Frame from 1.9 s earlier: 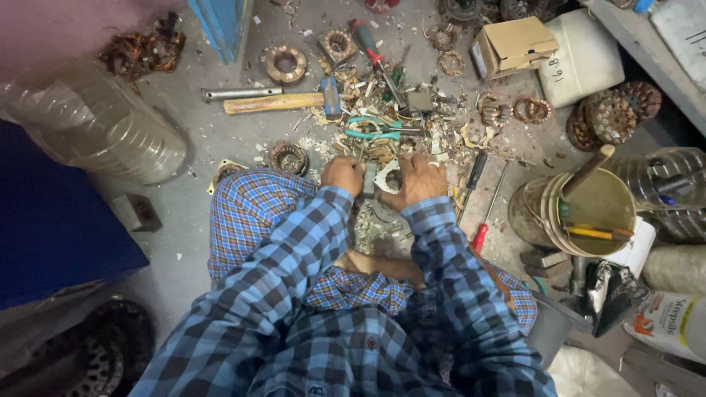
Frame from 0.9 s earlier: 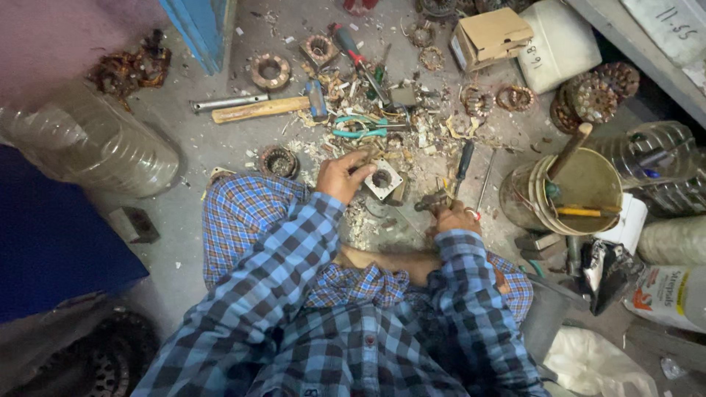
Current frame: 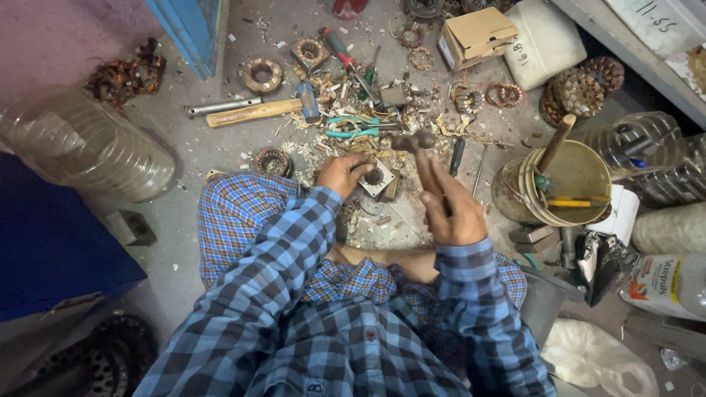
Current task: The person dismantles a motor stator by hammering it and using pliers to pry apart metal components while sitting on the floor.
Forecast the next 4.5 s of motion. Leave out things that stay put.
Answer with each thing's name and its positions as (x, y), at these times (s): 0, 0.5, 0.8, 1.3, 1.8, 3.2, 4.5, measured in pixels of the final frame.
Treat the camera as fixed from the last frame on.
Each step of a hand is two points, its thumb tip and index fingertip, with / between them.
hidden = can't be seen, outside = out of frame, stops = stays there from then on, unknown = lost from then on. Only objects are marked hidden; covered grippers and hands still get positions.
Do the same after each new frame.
ball-peen hammer with dark wooden handle: (431, 185) (415, 176) (418, 172) (457, 182) (459, 184) (450, 189) (413, 165)
left hand: (371, 168)/(372, 161) (372, 170)/(371, 163) (371, 171)/(370, 161) (389, 172)/(388, 164) (394, 172)/(391, 166) (372, 158)/(371, 150) (371, 167)/(369, 158)
right hand: (426, 196)/(437, 164) (414, 194)/(410, 162) (413, 190)/(414, 157) (451, 198)/(463, 165) (447, 203)/(458, 170) (444, 204)/(454, 172) (409, 186)/(414, 152)

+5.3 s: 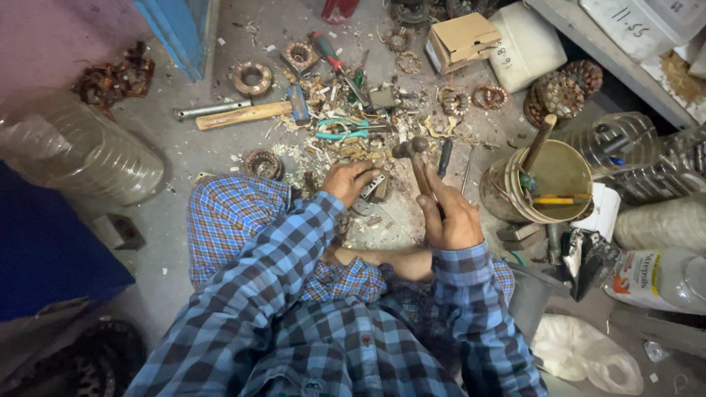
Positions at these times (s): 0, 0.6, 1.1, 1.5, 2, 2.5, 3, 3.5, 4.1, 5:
ball-peen hammer with dark wooden handle: (426, 186) (419, 191) (422, 188) (432, 191) (409, 194) (393, 186) (416, 192) (419, 198) (411, 181) (410, 192)
left hand: (376, 174)/(374, 165) (385, 180)/(385, 172) (385, 179)/(384, 173) (366, 168)/(365, 160) (359, 172)/(359, 165) (360, 175)/(359, 167) (360, 170)/(357, 163) (371, 163)/(372, 155) (378, 166)/(377, 158) (375, 160)/(373, 150)
right hand: (423, 202)/(431, 170) (414, 203)/(420, 173) (417, 204)/(423, 175) (427, 203)/(438, 174) (406, 206)/(415, 174) (391, 201)/(394, 171) (414, 206)/(422, 177) (415, 212)/(424, 182) (409, 196)/(417, 166) (409, 207)/(417, 178)

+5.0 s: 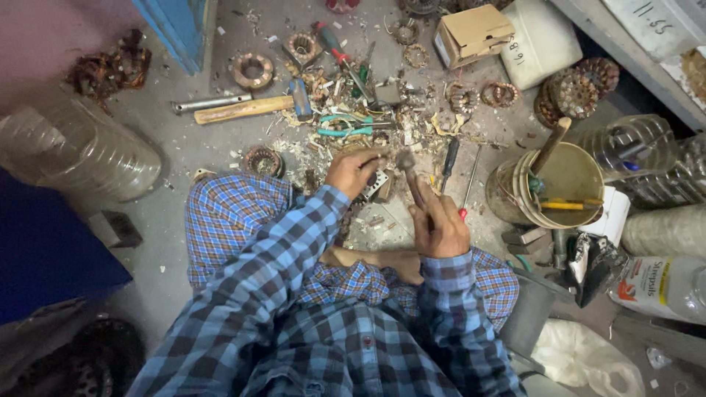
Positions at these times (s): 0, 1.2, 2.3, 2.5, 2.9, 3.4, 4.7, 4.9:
square steel stator core: (374, 183) (362, 172) (366, 176) (369, 184) (353, 202) (340, 204) (281, 144) (284, 154)
ball-peen hammer with dark wooden handle: (417, 196) (442, 241) stops
copper winding with white insulation: hidden (386, 207) (337, 116) (350, 122) stops
thin metal punch: (378, 158) hidden hidden hidden hidden (347, 202) hidden hidden
left hand: (380, 160)/(379, 149) (375, 214)/(372, 187) (340, 138)/(313, 109) (345, 157)/(339, 145) (352, 188)/(352, 185) (343, 168)/(358, 182) (379, 202)/(388, 213) (340, 179)/(351, 189)
right hand: (415, 210)/(425, 181) (393, 227)/(386, 220) (358, 195)/(380, 155) (356, 203)/(386, 159) (344, 228)/(384, 178) (354, 214)/(358, 204) (427, 312)/(433, 306) (494, 373)/(504, 380)

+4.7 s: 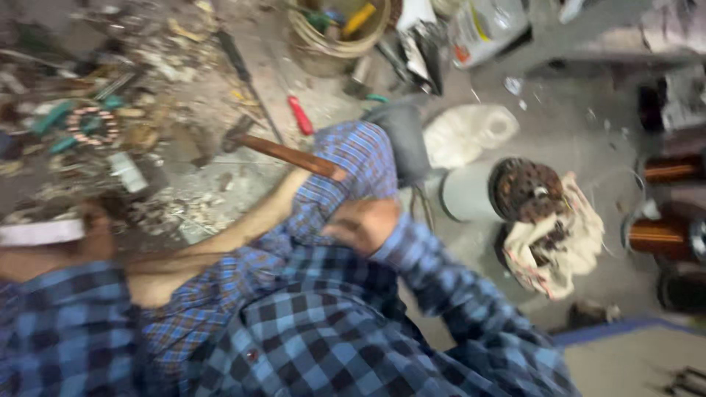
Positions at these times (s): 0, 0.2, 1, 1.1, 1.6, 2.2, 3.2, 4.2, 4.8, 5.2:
square steel stator core: (42, 226) (68, 228) (103, 235) (123, 224) (123, 195) (78, 213) (88, 210) (57, 226) (43, 231) (45, 235)
ball-peen hammer with dark wooden handle: (284, 153) (284, 153) (284, 153) (284, 153) (253, 130) hidden (90, 229) stops
teal-handled pliers: (79, 116) (79, 116) (79, 116) (79, 116) (79, 116) (79, 116) (242, 196) (186, 207) (197, 220) (178, 268)
left hand: (226, 178)/(244, 179) (169, 191)/(190, 190) (61, 220)/(76, 213) (99, 201)/(113, 195) (83, 191)/(97, 178) (44, 200)/(58, 184) (53, 195)/(67, 176) (32, 217)/(40, 195) (11, 224)/(24, 204) (12, 225)/(31, 207)
right hand: (334, 232)/(336, 222) (430, 217)/(442, 214) (413, 200)/(415, 194) (390, 174)/(392, 167) (267, 144)/(258, 132) (167, 92)/(152, 76) (240, 143)/(234, 158) (211, 230)/(183, 203) (206, 222)/(200, 235) (202, 256)/(183, 283)

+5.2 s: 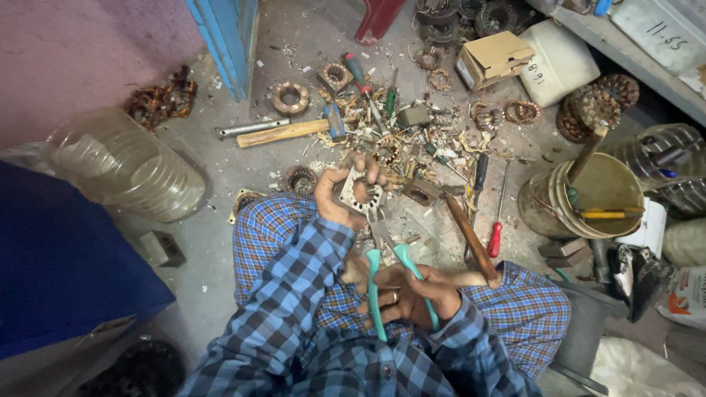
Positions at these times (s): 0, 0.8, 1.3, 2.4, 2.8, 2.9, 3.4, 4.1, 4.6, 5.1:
square steel stator core: (360, 192) (363, 195) (370, 199) (382, 200) (396, 202) (393, 208) (389, 225) (395, 214) (395, 211) (391, 204)
teal-handled pliers: (392, 270) (388, 269) (424, 260) (457, 248) (429, 266) (428, 267) (434, 284) (433, 277) (431, 280) (445, 258)
left hand: (342, 172)/(357, 170) (343, 174)/(359, 176) (324, 160)/(378, 169) (365, 162)/(397, 182) (385, 177)/(393, 185) (389, 179)/(392, 189) (411, 222)/(402, 209) (406, 204)/(405, 192) (411, 212)/(397, 194) (402, 192)/(395, 191)
right hand: (415, 277)/(379, 281) (393, 283)/(386, 288) (445, 266)/(405, 263) (440, 264)/(429, 254) (446, 273)/(414, 267) (447, 274)/(416, 268) (449, 288)/(428, 290) (444, 285)/(421, 279) (452, 283)/(423, 285) (443, 283)/(429, 269)

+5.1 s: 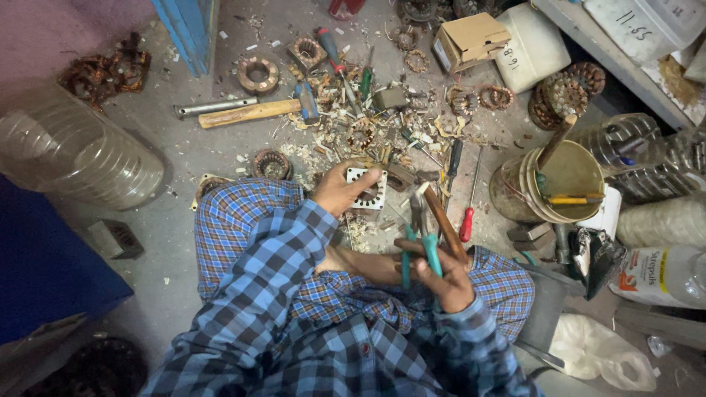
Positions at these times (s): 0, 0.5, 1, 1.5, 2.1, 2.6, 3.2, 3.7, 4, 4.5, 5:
square steel stator core: (366, 187) (367, 192) (368, 193) (366, 192) (369, 198) (368, 202) (367, 208) (368, 190) (344, 173) (111, 220) (121, 232)
teal-handled pliers: (420, 241) (404, 259) (408, 256) (416, 257) (404, 261) (412, 255) (407, 268) (418, 244) (407, 253) (396, 241) (398, 240)
left hand: (377, 175)/(371, 173) (386, 195)/(369, 171) (381, 181)/(369, 171) (381, 181)/(371, 173) (388, 197)/(387, 181) (384, 186)/(378, 180) (393, 203)/(387, 195) (381, 176)/(373, 176) (357, 177)/(342, 151) (134, 210)/(109, 202) (146, 233)/(123, 232)
right hand: (418, 266)/(404, 252) (423, 266)/(397, 270) (423, 266)/(394, 261) (413, 273)/(404, 269) (422, 265)/(397, 272) (425, 269)/(403, 259) (417, 277)/(398, 274) (431, 260)/(417, 251) (417, 245)/(407, 241) (401, 261)/(400, 237) (396, 248)/(387, 250)

